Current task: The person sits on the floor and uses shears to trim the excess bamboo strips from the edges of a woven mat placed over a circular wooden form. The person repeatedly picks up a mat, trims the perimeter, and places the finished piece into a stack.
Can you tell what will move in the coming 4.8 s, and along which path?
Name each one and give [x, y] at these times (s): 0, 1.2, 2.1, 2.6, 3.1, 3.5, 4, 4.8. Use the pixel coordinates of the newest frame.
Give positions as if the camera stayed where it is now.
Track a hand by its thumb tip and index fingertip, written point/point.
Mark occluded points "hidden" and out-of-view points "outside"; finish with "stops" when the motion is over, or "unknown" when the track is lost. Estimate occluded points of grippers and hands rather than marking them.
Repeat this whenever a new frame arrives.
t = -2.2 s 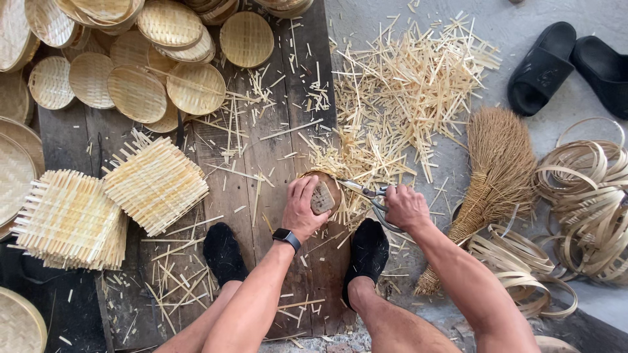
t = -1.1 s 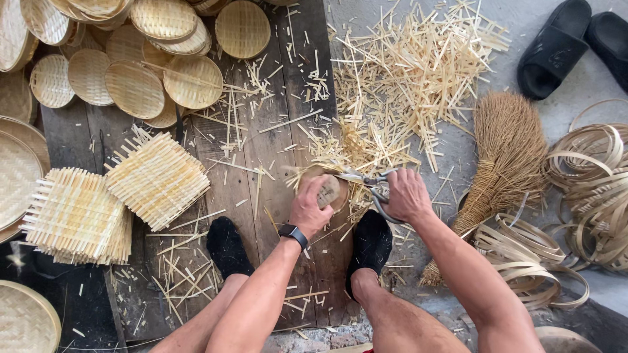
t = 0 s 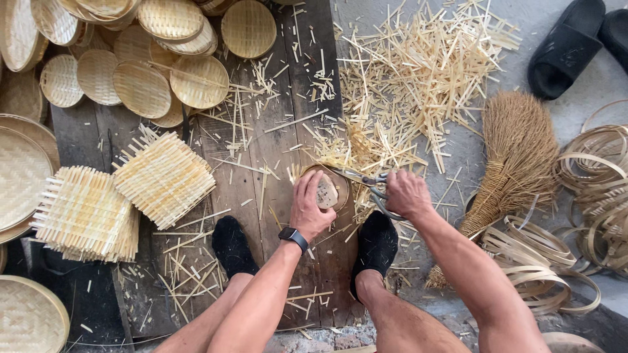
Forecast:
metal shears: [370, 182] [366, 184] [369, 181] [367, 182] [388, 171] [384, 165] [388, 168] [388, 168]
round wooden form with block handle: [325, 190] [324, 190] [320, 189] [318, 188] [322, 188] [328, 202] [328, 206] [325, 197]
left hand: [332, 207]/[317, 171] [319, 202]/[324, 174] [326, 207]/[335, 190] [333, 209]/[329, 178] [326, 203]/[329, 176] [316, 179]/[314, 175] [317, 181]/[317, 177] [307, 205]/[312, 204]
right hand: [391, 187]/[395, 177] [377, 193]/[391, 182] [378, 193]/[394, 182] [377, 194]/[394, 181] [400, 184]/[416, 182] [384, 190]/[400, 168] [345, 190]/[346, 190] [349, 198]/[347, 206]

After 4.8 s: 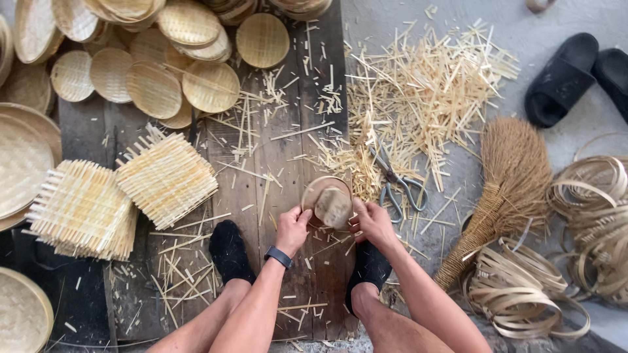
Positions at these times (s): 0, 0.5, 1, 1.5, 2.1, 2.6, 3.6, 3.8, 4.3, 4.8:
round wooden form with block handle: [330, 204] [343, 214] [343, 216] [366, 206] [329, 208] [324, 200] hidden hidden hidden hidden
small round woven bamboo plate: [327, 198] [333, 202] [328, 206] [204, 29] hidden hidden hidden hidden hidden hidden
woven bamboo mat: [167, 179] [167, 179] [167, 179] [167, 179] [167, 179] [156, 168] [322, 203] [324, 201] [314, 192] [316, 189]
left hand: [312, 211]/[317, 210] [329, 201]/[332, 192] [313, 191]/[323, 195] [204, 123]/[228, 104] [304, 199]/[301, 193] [182, 196]/[162, 179] [306, 209]/[288, 195] [300, 203]/[293, 200] [285, 195]/[277, 189] [285, 178]/[267, 164]
right hand: [354, 206]/[351, 213] [339, 220]/[350, 204] [342, 219]/[350, 213] [373, 204]/[372, 208] [345, 207]/[344, 198] [353, 207]/[347, 208] [342, 200]/[344, 195] [343, 200]/[349, 197] [434, 193]/[442, 188] [519, 243]/[519, 241]

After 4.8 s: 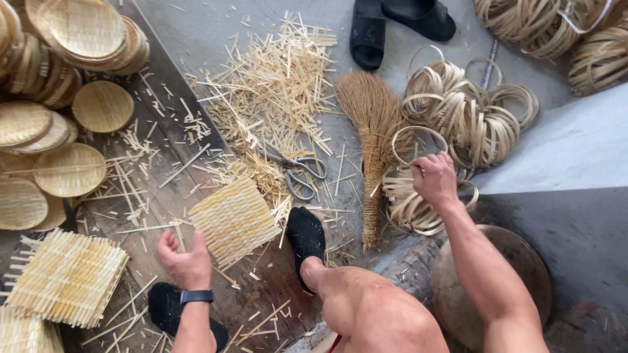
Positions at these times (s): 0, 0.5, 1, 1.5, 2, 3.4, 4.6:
thin bamboo ring: [419, 146] [281, 242] [266, 259] [262, 260] [244, 257] [211, 217] [236, 208]
left hand: [201, 232]/[177, 230] [244, 205]/[252, 199] [213, 213]/[222, 208] [161, 212]/[200, 253] [129, 216]/[175, 245] [159, 203]/[172, 215] [209, 220]/[207, 214]
right hand: [410, 170]/[410, 168] [263, 229]/[255, 207] [229, 238]/[221, 230] [215, 243]/[200, 234] [186, 230]/[173, 229] [222, 176]/[223, 189] [255, 190]/[257, 184]

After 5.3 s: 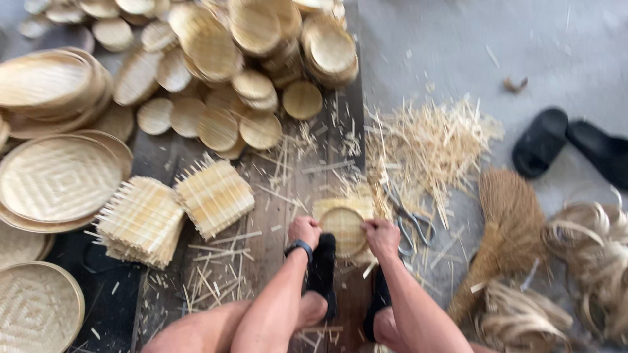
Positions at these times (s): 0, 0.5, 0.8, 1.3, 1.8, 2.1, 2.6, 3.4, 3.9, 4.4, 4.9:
metal shears: [406, 216] [406, 216] [406, 216] [406, 216] [406, 216] [406, 216] [406, 216] [406, 216] [417, 210] [419, 225] [410, 233]
round wooden form with block handle: hidden hidden hidden hidden hidden hidden hidden [332, 240] [330, 226] [342, 223] [345, 229]
woven bamboo mat: [343, 227] [343, 227] [343, 227] [351, 225] [349, 220] [346, 223] [349, 232] [344, 245] [344, 222] [351, 214] [355, 217]
left hand: [319, 229]/[317, 225] [320, 224]/[315, 225] [322, 225]/[317, 222] [349, 205]/[348, 203] [345, 201]/[346, 199] [344, 202]/[344, 204] [346, 205]/[344, 210] [338, 276]/[333, 257] [351, 236]/[333, 214] [354, 232]/[349, 220] [355, 240]/[348, 217]
right hand: [364, 224]/[367, 221] [361, 227]/[366, 223] [364, 226]/[370, 225] [342, 243]/[341, 252] [348, 240]/[340, 249] [359, 224]/[360, 232] [360, 217]/[364, 224] [414, 233]/[425, 225] [418, 238]/[423, 225] [400, 248]/[405, 252] [398, 256]/[411, 254]

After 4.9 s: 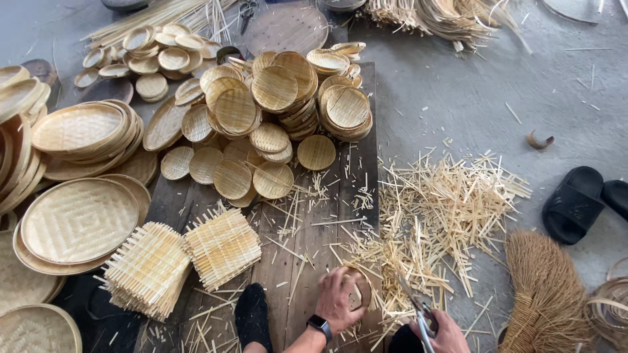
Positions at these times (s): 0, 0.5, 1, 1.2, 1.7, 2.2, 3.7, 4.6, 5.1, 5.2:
metal shears: [419, 310] [411, 303] [409, 303] [408, 300] [403, 296] [401, 296] [404, 301] [403, 302] [400, 301] [409, 302]
round wooden form with block handle: [351, 291] [365, 288] [363, 290] [363, 292] [364, 296] [364, 296] [362, 296] [363, 301] stops
woven bamboo mat: [354, 291] [367, 286] [366, 289] [365, 291] [365, 295] [362, 295] [361, 294] [362, 298] stops
left hand: [362, 305]/[354, 277] [371, 309]/[357, 269] [368, 308]/[356, 271] [369, 308]/[352, 273] [362, 311]/[360, 277] [360, 310]/[369, 282] [366, 315]/[360, 281] [355, 317]/[374, 293] [370, 324]/[375, 303] [372, 326]/[370, 300]
right hand: [412, 324]/[428, 322] [420, 327]/[431, 317] [422, 318]/[432, 315] [413, 315]/[430, 309] [417, 310]/[431, 305] [414, 312]/[429, 308] [420, 317]/[430, 312] [415, 318]/[427, 313] [416, 319]/[426, 314] [422, 319]/[433, 317]

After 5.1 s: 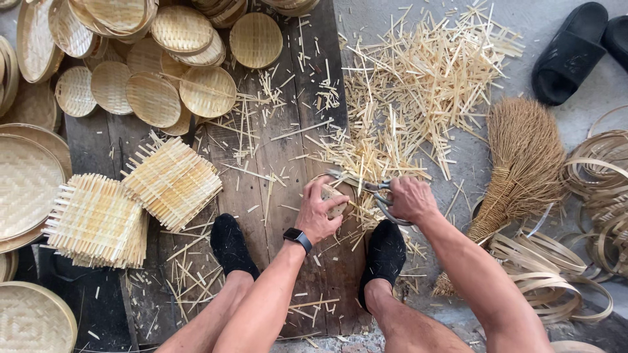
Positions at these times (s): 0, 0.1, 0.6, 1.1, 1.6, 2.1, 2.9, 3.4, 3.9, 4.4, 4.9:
metal shears: [372, 187] [381, 187] [379, 192] [388, 187] [399, 183] [406, 171] stops
round wooden form with block handle: [331, 199] [330, 198] [332, 204] [331, 201] [330, 200] [336, 216] [332, 203] [331, 197] [346, 213] [363, 205] [343, 203]
woven bamboo mat: [331, 197] [330, 196] [332, 201] [331, 199] [332, 199] [338, 206] [333, 205] [331, 198] [336, 202] [277, 181] hidden
left hand: [341, 216]/[345, 196] [344, 218]/[340, 194] [338, 219]/[337, 188] [340, 216]/[329, 184] [332, 208]/[323, 179] [330, 190]/[330, 186] [312, 205]/[318, 208] [318, 209]/[325, 207] [330, 195]/[328, 187] [250, 151]/[257, 154] [299, 166]/[300, 181]
right hand: [389, 197]/[399, 190] [395, 196]/[406, 191] [402, 201]/[406, 193] [402, 197]/[414, 186] [413, 194]/[423, 191] [357, 203]/[357, 197] [353, 206]/[355, 210] [351, 202]/[353, 208] [334, 217]/[349, 212] [364, 207]/[365, 200] [346, 204]/[346, 195]

